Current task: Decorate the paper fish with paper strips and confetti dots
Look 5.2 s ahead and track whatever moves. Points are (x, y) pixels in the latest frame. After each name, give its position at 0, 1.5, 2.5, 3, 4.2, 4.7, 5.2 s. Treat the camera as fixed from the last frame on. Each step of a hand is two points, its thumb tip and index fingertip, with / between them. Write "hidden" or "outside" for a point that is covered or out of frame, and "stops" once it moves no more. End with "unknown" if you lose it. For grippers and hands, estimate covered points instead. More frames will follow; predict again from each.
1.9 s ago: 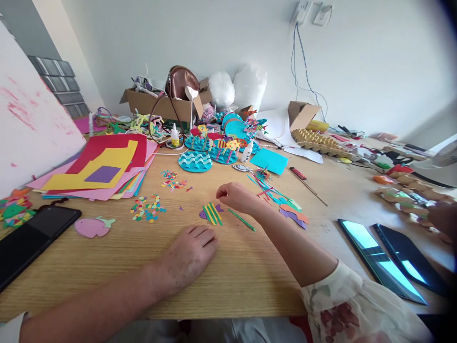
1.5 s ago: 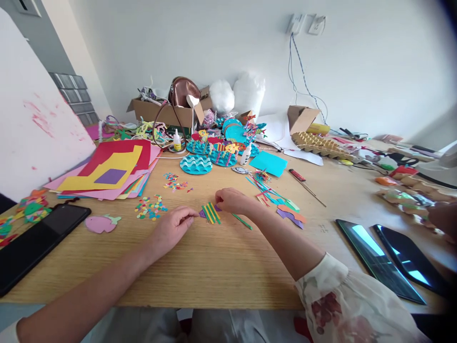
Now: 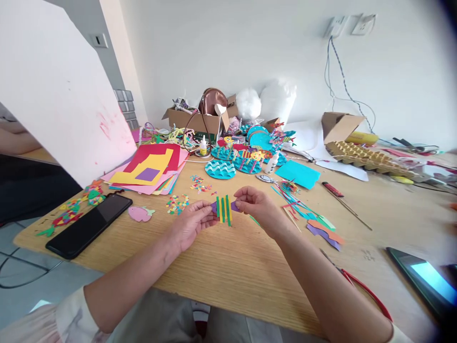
purple paper fish with green and yellow stripes: (224, 210) (31, 221) (82, 210) (40, 205) (27, 231) (30, 229) (32, 228)
left hand: (214, 207)/(214, 207) (17, 211)/(26, 214) (69, 212)/(72, 206) (24, 207)/(30, 199) (41, 213)/(38, 214) unknown
right hand: (234, 203)/(236, 198) (227, 219)/(227, 218) (225, 224)/(224, 226) (223, 224)/(224, 226) (223, 227)/(224, 231) (223, 227)/(225, 231) (228, 220)/(227, 222)

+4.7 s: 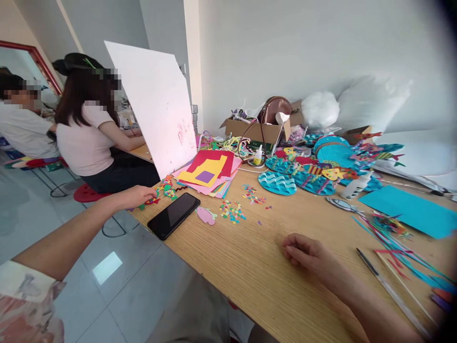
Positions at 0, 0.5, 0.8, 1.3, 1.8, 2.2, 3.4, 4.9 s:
pink paper fish: (206, 216) (206, 216) (206, 216) (206, 216) (206, 216) (206, 216) (216, 209) (319, 231)
green paper strip: hidden hidden (335, 251) (345, 266) (346, 265) (357, 265) (360, 254) (360, 254)
right hand: (284, 248)/(285, 254) (292, 243)/(289, 244) (341, 253)/(333, 254) (381, 289)/(369, 289) (374, 289)/(370, 295) (387, 284)/(379, 285) (337, 269)/(324, 273) (331, 269)/(318, 261)

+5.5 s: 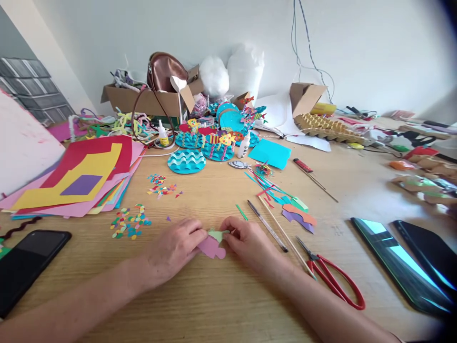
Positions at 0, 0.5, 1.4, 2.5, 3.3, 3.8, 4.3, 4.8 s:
pink paper fish: (211, 247) (205, 244) (203, 227) stops
light green paper fish: (217, 235) (213, 221) (212, 197) stops
white glue bottle: (244, 146) (244, 146) (244, 146) (247, 122) (241, 228) (236, 208) (217, 209) (215, 210)
left hand: (199, 246)/(206, 243) (193, 248)/(199, 248) (199, 230)/(199, 235) (194, 219)/(206, 211) (224, 217)/(232, 216) (185, 245)/(200, 237) (189, 254)/(199, 231) (189, 254)/(201, 233)
right hand: (230, 235)/(222, 235) (230, 222)/(224, 218) (234, 195)/(227, 190) (239, 134)/(243, 136) (230, 243)/(244, 219) (229, 213)/(234, 208) (208, 217)/(215, 210) (206, 218)/(213, 213)

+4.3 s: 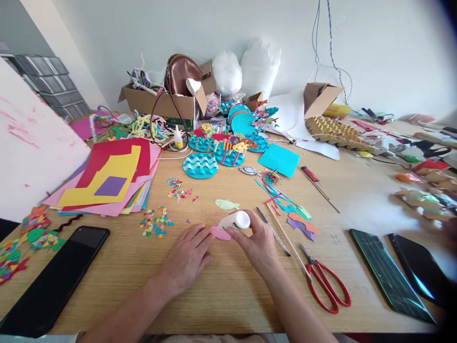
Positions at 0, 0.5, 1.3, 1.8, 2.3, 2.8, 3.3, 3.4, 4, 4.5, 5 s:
right hand: (227, 227)/(233, 221) (226, 229)/(231, 224) (223, 228)/(230, 229) (230, 229)/(235, 229) (230, 228)/(235, 228) (230, 229)/(236, 228) (228, 229)/(235, 229) (230, 228)/(237, 227) (231, 230)/(239, 228) (231, 232)/(238, 231) (226, 232)/(233, 232)

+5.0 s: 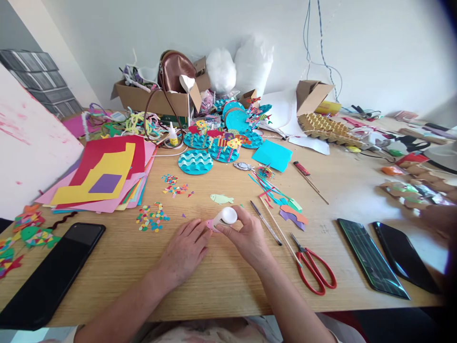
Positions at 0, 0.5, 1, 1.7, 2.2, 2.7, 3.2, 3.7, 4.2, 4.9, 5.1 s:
white glue bottle: (225, 217) (235, 214) (228, 212) (235, 218) (231, 216) (234, 216) (233, 214) (249, 210) (251, 205) (265, 188) (269, 162)
right hand: (220, 222)/(227, 223) (226, 220)/(231, 219) (219, 219)/(226, 217) (228, 224)/(235, 223) (225, 224)/(232, 224) (225, 222)/(232, 221) (223, 222)/(231, 221) (248, 213)/(252, 208) (261, 203)/(261, 200) (272, 192)/(264, 187) (272, 166)/(265, 160)

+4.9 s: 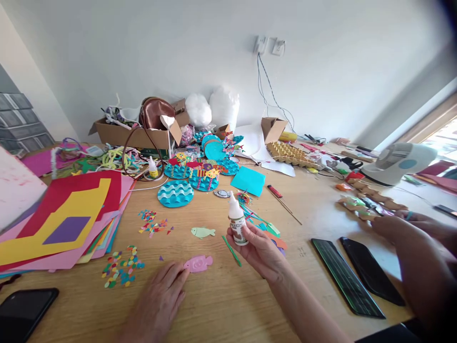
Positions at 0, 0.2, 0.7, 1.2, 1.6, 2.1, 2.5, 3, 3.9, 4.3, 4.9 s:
white glue bottle: (238, 222) (239, 196) (231, 172) (228, 177) stops
wooden skewer: (256, 268) (256, 268) (256, 268) (256, 268) (256, 268) (269, 254) (254, 273) (285, 282) (339, 289) (280, 306) (218, 289)
short red paper strip: hidden hidden hidden hidden (249, 229) (249, 229) (232, 227) (237, 224) (248, 235) stops
right hand: (243, 227)/(237, 221) (241, 201)/(236, 194) (226, 179)/(230, 174) (231, 183)/(232, 178) (261, 245)/(261, 251) (275, 265)/(270, 259) (257, 285)/(252, 273) (277, 269)/(272, 258) (325, 280)/(321, 278) (271, 293)/(265, 292) (238, 298)/(223, 292)

